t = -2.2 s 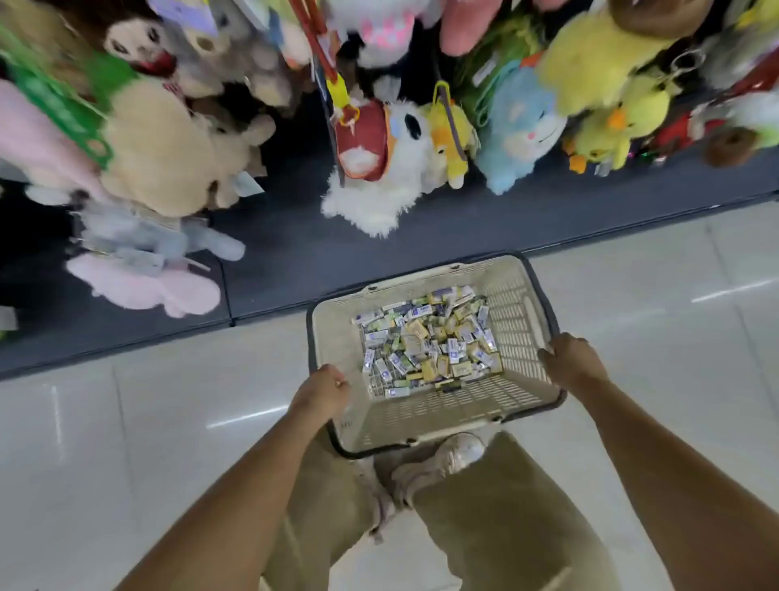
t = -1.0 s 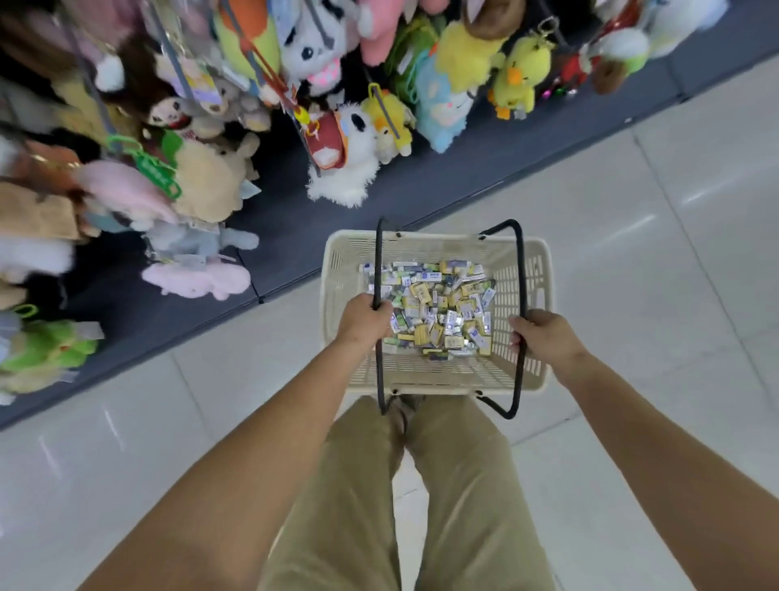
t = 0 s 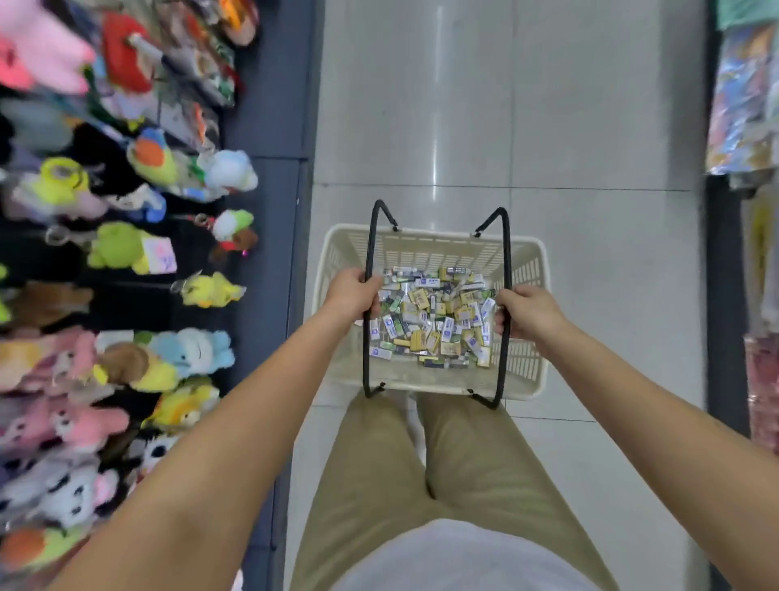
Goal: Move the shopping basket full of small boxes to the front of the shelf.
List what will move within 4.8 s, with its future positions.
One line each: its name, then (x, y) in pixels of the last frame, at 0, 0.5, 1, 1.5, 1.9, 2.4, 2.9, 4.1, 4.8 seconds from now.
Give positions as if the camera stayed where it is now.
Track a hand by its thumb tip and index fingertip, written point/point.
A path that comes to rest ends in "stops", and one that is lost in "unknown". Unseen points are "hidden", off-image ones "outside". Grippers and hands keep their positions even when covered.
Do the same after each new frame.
beige shopping basket: (432, 313) (472, 76) outside outside outside outside outside outside outside
left hand: (378, 276)/(376, 286) (433, 14)/(430, 17) outside outside outside outside outside outside outside
right hand: (498, 299)/(499, 303) (553, 56)/(554, 53) outside outside outside outside outside outside outside

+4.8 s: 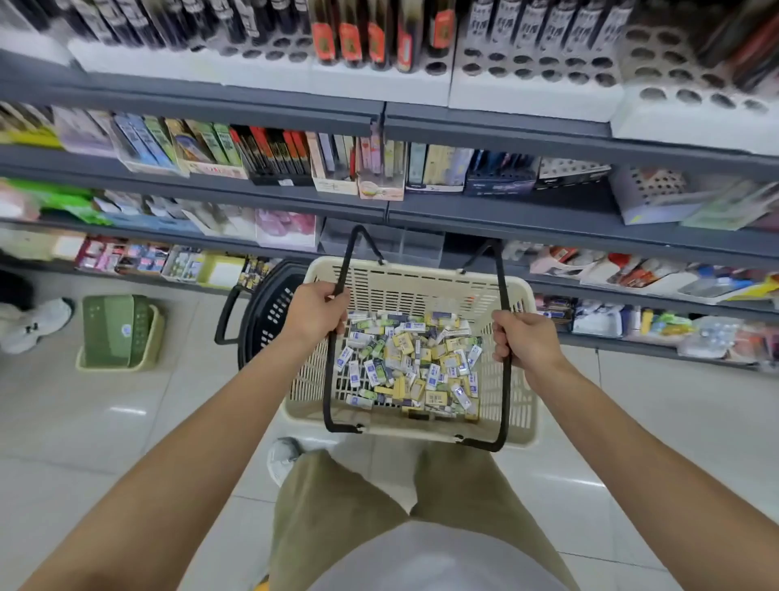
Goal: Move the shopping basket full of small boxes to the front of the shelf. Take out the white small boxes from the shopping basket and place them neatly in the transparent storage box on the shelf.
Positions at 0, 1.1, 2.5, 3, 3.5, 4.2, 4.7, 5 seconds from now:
beige shopping basket: (411, 353) (317, 322) (340, 343) stops
small white box with blue label: hidden hidden hidden hidden (348, 321) (335, 323) (301, 312) (293, 311)
left hand: (344, 291)/(346, 303) (269, 293)/(273, 292) (332, 346)/(337, 329) (340, 340)/(343, 323) (334, 322)/(335, 316) (331, 321)/(336, 317) (297, 311)/(301, 301) (290, 309)/(294, 301)
right hand: (494, 317)/(495, 329) (387, 318)/(383, 325) (354, 338)/(357, 323) (348, 331)/(348, 327) (352, 318)/(352, 318) (339, 339)/(341, 334) (314, 331)/(311, 325) (301, 337)/(295, 333)

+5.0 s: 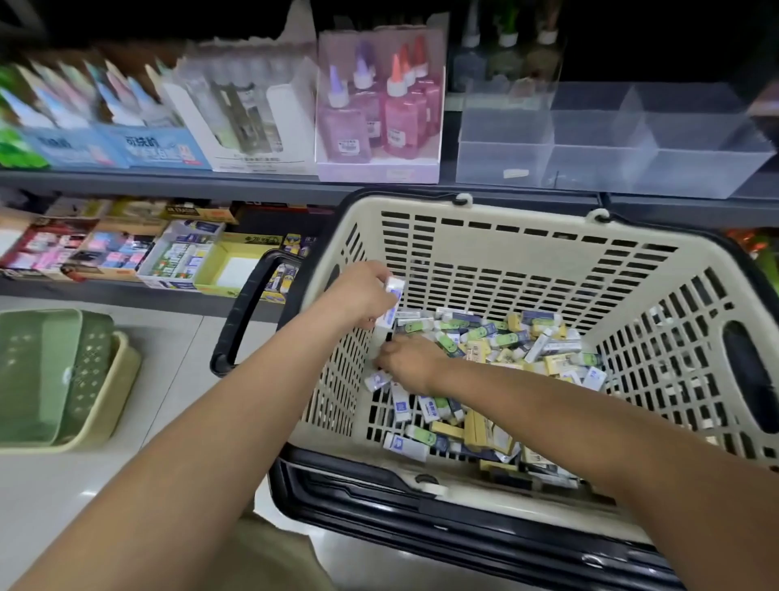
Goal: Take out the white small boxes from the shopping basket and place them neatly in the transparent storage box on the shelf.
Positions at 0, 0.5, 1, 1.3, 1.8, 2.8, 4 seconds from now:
small white box with blue label: (391, 302) (404, 309) (420, 312) (419, 316) (408, 313) (538, 323) (422, 162)
small white box with blue label: (379, 379) (429, 314) (403, 300) (397, 306) (388, 300) (523, 342) (403, 152)
small white box with blue label: (400, 402) (400, 402) (400, 402) (404, 405) (452, 322) (567, 334) (465, 161)
left hand: (390, 294)/(394, 279) (409, 296)/(412, 292) (422, 307)/(419, 293) (417, 311)/(413, 294) (407, 302)/(403, 287) (568, 338)/(561, 313) (421, 158)/(424, 142)
right hand: (393, 368)/(377, 361) (432, 323)/(427, 321) (426, 357)/(428, 357) (425, 392)/(386, 389) (453, 330)/(452, 332) (579, 331)/(578, 312) (468, 142)/(468, 143)

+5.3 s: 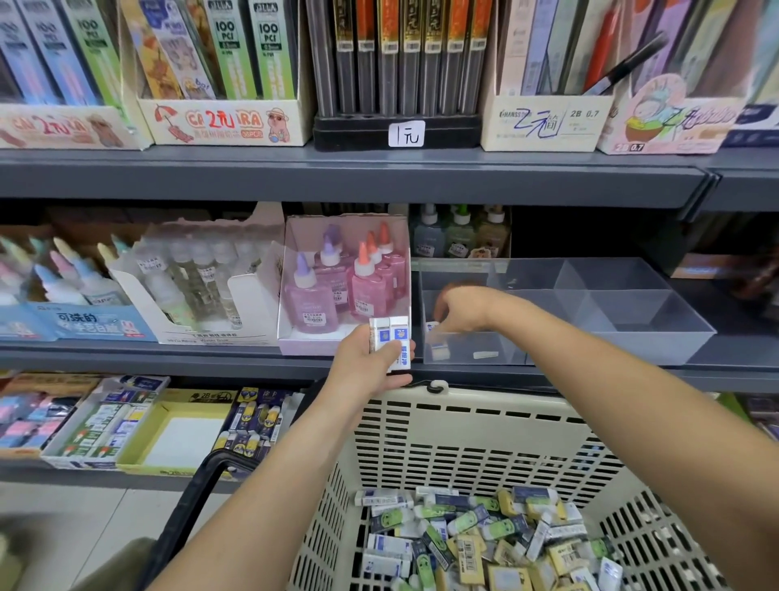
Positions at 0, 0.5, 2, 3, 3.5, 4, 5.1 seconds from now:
small white box with blue label: (400, 342) (402, 344) (391, 347) (436, 298) (425, 320) stops
small white box with blue label: (381, 338) (382, 339) (370, 344) (372, 322) (397, 323) (437, 293) (427, 316)
left hand: (397, 341)/(400, 329) (398, 340)/(399, 332) (386, 345)/(391, 331) (383, 326)/(391, 320) (387, 326)/(404, 317) (398, 340)/(398, 323) (452, 518)/(446, 508)
right hand: (434, 333)/(440, 328) (437, 328)/(439, 319) (431, 342)/(432, 337) (437, 283)/(437, 285) (421, 287)/(427, 304) (437, 285)/(439, 283) outside

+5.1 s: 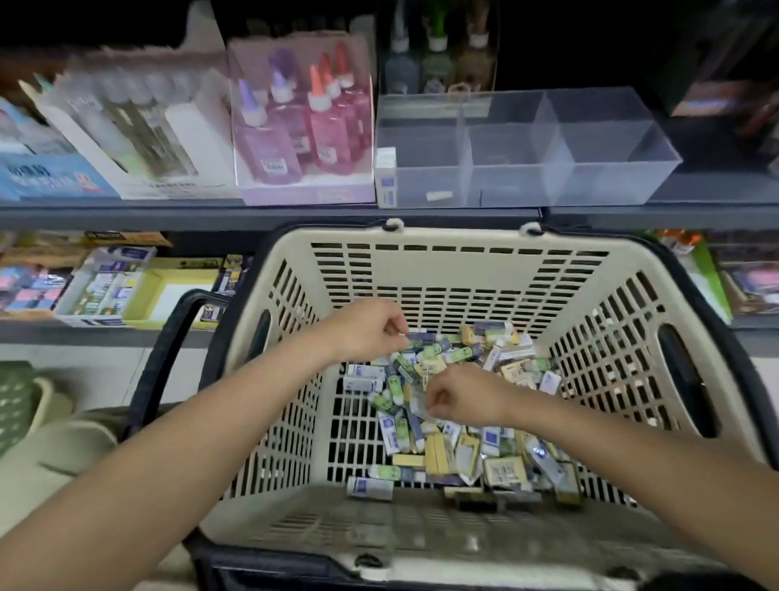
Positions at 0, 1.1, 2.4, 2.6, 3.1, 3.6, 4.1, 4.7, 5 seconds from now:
small white box with blue label: (388, 433) (399, 437) (354, 330) (362, 334) (407, 352) (417, 350) (431, 369) (423, 363) (416, 370)
small white box with blue label: (370, 489) (370, 489) (357, 480) (403, 398) (421, 354) (434, 354) (446, 372) (429, 365) (423, 373)
small white box with blue label: (491, 439) (491, 439) (491, 439) (491, 439) (491, 439) (489, 435) (463, 353) (436, 380) (427, 386)
small white box with blue label: hidden hidden hidden (543, 464) (543, 464) (543, 464) (543, 464) (545, 469) (485, 417)
left hand: (409, 339)/(406, 334) (391, 315)/(390, 310) (358, 329)/(371, 313) (368, 327)/(378, 321) (440, 366)/(436, 353) (447, 359)/(445, 347) (466, 362)/(466, 356) (454, 367)/(451, 360) (454, 376)/(439, 366)
right hand: (427, 408)/(429, 409) (401, 440)/(390, 415) (364, 476)/(353, 470) (399, 386)/(392, 375) (444, 337)/(437, 344) (504, 417)/(475, 410) (452, 371)/(467, 373) (530, 458)/(548, 448) (477, 403)/(487, 405)

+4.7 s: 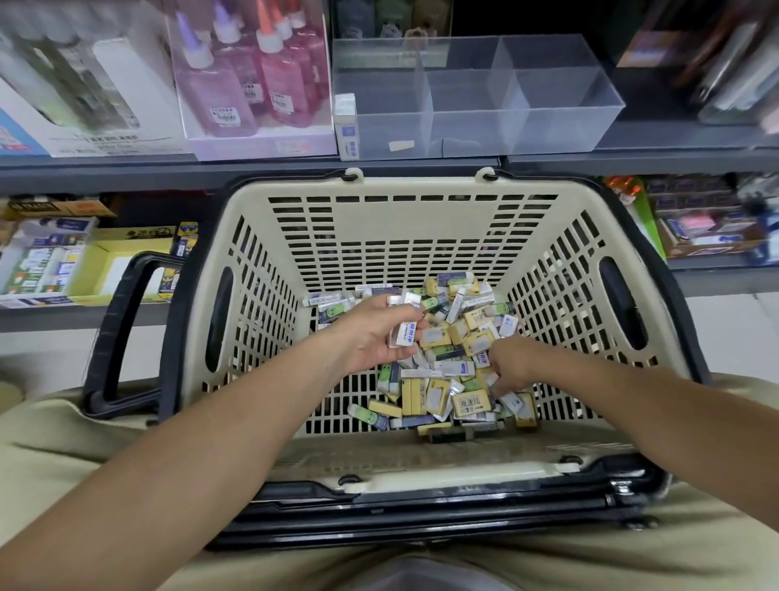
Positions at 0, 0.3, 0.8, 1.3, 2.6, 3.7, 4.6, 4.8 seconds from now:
small white box with blue label: (394, 312) (388, 320) (377, 321) (377, 324) (373, 299) (229, 137) (252, 124) (262, 135)
small white box with blue label: (400, 314) (394, 323) (386, 322) (384, 325) (382, 300) (238, 134) (260, 119) (270, 130)
small white box with blue label: (408, 324) (399, 332) (393, 323) (392, 327) (390, 301) (240, 123) (257, 104) (270, 118)
small white box with blue label: (509, 398) (454, 356) (404, 329) (400, 330) (398, 301) (246, 116) (260, 95) (275, 112)
small white box with blue label: hidden hidden hidden (418, 322) (407, 300) (279, 143) (300, 126) (315, 137)
left hand: (424, 313)/(420, 308) (425, 322)/(409, 316) (411, 329)/(403, 315) (405, 325)/(406, 311) (414, 290)/(375, 282) (281, 126)/(284, 126) (284, 112)/(300, 107) (297, 120)/(306, 114)
right hand: (496, 393)/(511, 382) (447, 347)/(456, 348) (429, 378)/(433, 366) (422, 309)/(423, 305) (464, 372)/(465, 359) (364, 10)/(377, 38) (289, 85)/(283, 90) (312, 108)/(311, 102)

